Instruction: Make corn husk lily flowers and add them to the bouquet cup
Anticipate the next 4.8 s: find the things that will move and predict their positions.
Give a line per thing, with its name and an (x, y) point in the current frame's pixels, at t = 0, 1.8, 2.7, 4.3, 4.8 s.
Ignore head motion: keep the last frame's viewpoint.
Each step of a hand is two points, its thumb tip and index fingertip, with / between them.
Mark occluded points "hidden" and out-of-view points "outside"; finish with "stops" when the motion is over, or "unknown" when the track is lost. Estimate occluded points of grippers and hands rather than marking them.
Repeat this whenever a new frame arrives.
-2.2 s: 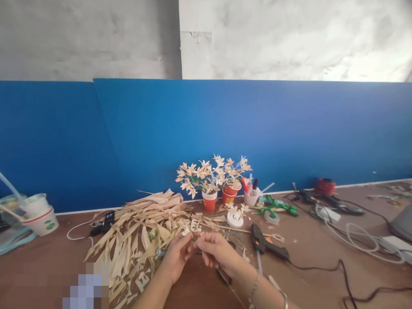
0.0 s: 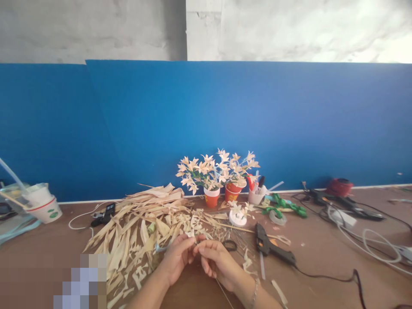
corn husk lily flower: (191, 234) hidden (195, 227) (222, 284) (195, 225)
thin wire stem: (217, 281) (210, 276) (210, 277) hidden hidden
right hand: (198, 248)/(194, 254) (198, 249)/(196, 253) (198, 249)/(197, 253) (228, 307)/(218, 298) (218, 293)/(211, 295)

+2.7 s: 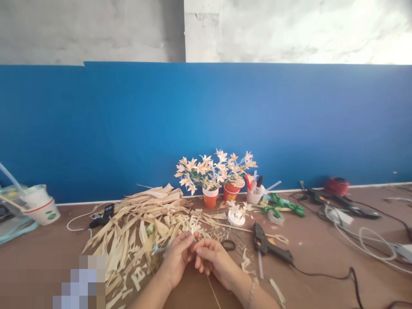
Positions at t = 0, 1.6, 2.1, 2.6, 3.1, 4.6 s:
corn husk lily flower: (194, 227) (219, 283) (193, 225) (191, 222) (192, 207) hidden
thin wire stem: (208, 276) hidden hidden hidden (203, 276) (203, 232)
black hot glue gun: (265, 244) (265, 244) (265, 244) (265, 244) (265, 244) (263, 232)
left hand: (194, 234)/(196, 238) (221, 292)/(223, 304) (197, 234)/(197, 240) (194, 232)/(194, 231) (198, 232)/(201, 234) (193, 238)/(201, 233)
right hand: (196, 249)/(195, 253) (226, 305)/(216, 297) (216, 292)/(209, 294) (212, 284)/(206, 285) (199, 262)/(196, 261) (271, 244)/(266, 231)

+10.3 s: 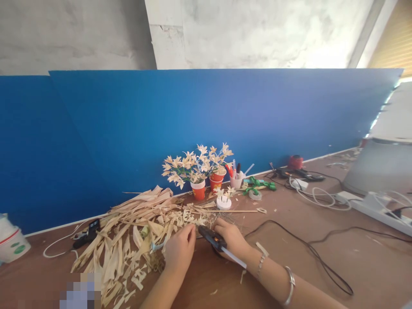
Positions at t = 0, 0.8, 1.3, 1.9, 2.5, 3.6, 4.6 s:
black hot glue gun: (212, 239) (212, 238) (213, 237) (213, 237) (212, 238) (219, 233) (213, 237)
right hand: (218, 244)/(216, 241) (218, 244)/(215, 240) (218, 244)/(215, 240) (218, 243)/(215, 241) (218, 244)/(215, 241) (225, 236)/(221, 233) (221, 243)/(218, 237)

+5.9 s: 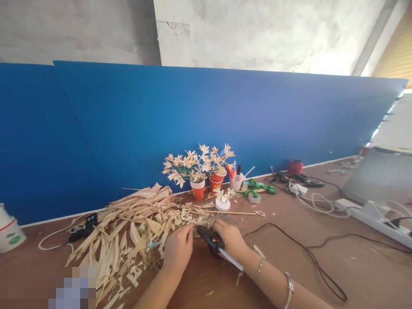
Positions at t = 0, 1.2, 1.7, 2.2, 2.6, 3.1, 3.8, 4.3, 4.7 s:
black hot glue gun: (210, 239) (211, 238) (211, 239) (237, 228) (246, 220) (249, 223) stops
left hand: (189, 229)/(194, 226) (189, 229)/(194, 225) (189, 229)/(194, 226) (188, 227)/(192, 224) (181, 223)/(185, 222) (181, 223)/(185, 222) (184, 226)/(188, 226) (185, 227)/(188, 227) (186, 229)/(189, 229)
right hand: (219, 245)/(215, 238) (219, 245)/(215, 238) (219, 244)/(215, 238) (249, 235)/(241, 226) (254, 225)/(250, 219) (196, 233)/(193, 237) (195, 222)/(200, 220) (194, 223)/(203, 223) (194, 223)/(204, 222)

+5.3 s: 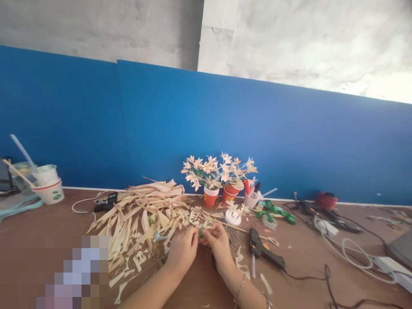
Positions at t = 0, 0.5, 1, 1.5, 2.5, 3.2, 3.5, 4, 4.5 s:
short green ribbon piece: (201, 232) (201, 235) (200, 233) hidden hidden (208, 231) (209, 233) (211, 249) hidden
left hand: (193, 233)/(197, 236) (194, 235)/(198, 238) (194, 233)/(198, 235) (193, 233)/(198, 233) (195, 235)/(198, 238) (200, 234)/(205, 235) (202, 239)/(209, 237) (212, 253)/(211, 256) (210, 253)/(214, 256)
right hand: (203, 229)/(212, 231) (203, 229)/(211, 231) (204, 229)/(211, 225) (206, 231)/(202, 231) (208, 234)/(201, 233) (214, 237)/(209, 227) (234, 227)/(226, 221) (207, 228)/(205, 239) (205, 246)/(202, 247)

